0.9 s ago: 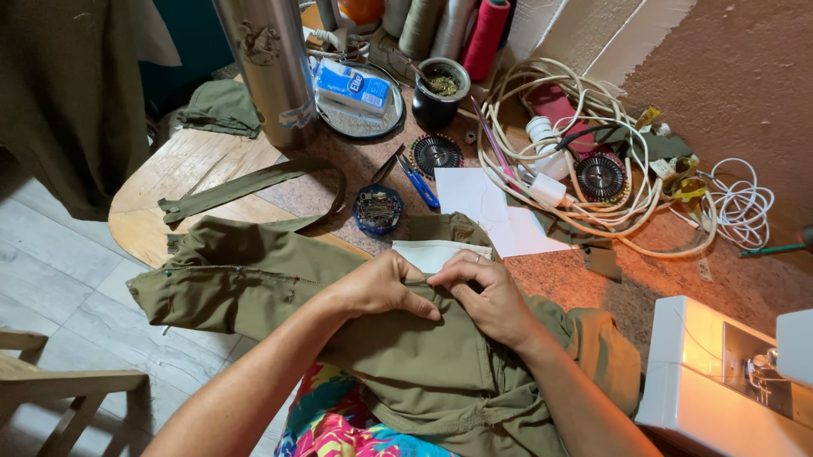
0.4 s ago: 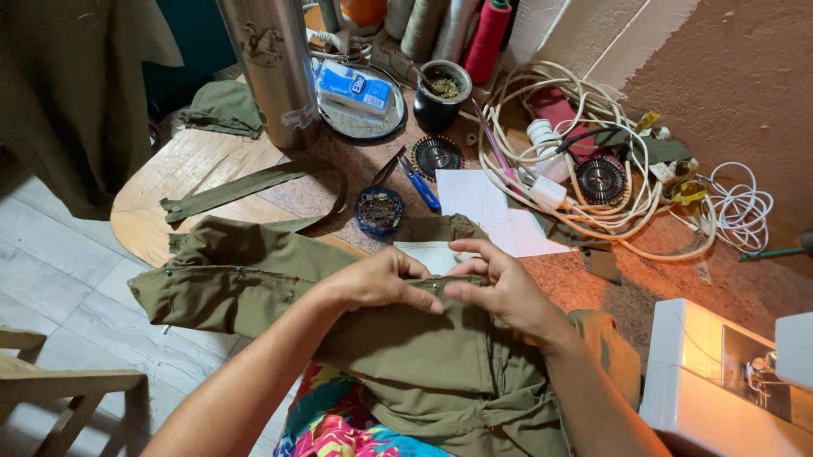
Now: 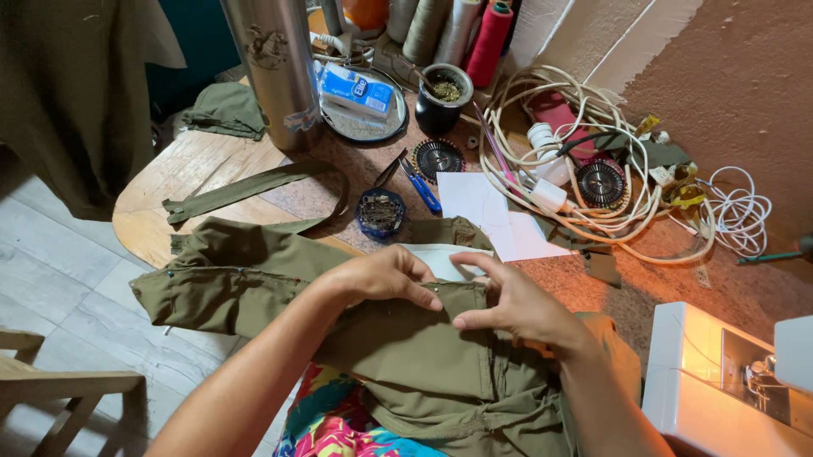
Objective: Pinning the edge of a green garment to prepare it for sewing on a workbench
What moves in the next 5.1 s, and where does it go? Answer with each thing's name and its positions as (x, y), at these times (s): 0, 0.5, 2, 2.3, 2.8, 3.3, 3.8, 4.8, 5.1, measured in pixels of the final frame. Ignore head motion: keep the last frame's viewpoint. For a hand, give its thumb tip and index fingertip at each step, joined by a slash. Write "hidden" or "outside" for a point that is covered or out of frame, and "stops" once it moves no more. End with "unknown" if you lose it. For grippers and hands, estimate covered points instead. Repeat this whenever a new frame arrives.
left hand: (442, 313)/(440, 303) (474, 305)/(467, 298) (490, 288)/(475, 290) (481, 305)/(458, 296) (489, 298)/(495, 279) (487, 300)/(499, 273) (487, 301)/(492, 286) (479, 307)/(476, 303) (484, 306)/(482, 303)
right hand: (452, 328)/(447, 259) (486, 300)/(475, 253) (484, 343)/(499, 344) (490, 252)/(490, 253) (363, 217)/(367, 209) (370, 211)/(368, 209) (354, 215)/(360, 207) (494, 267)/(490, 254) (486, 273)/(481, 265)

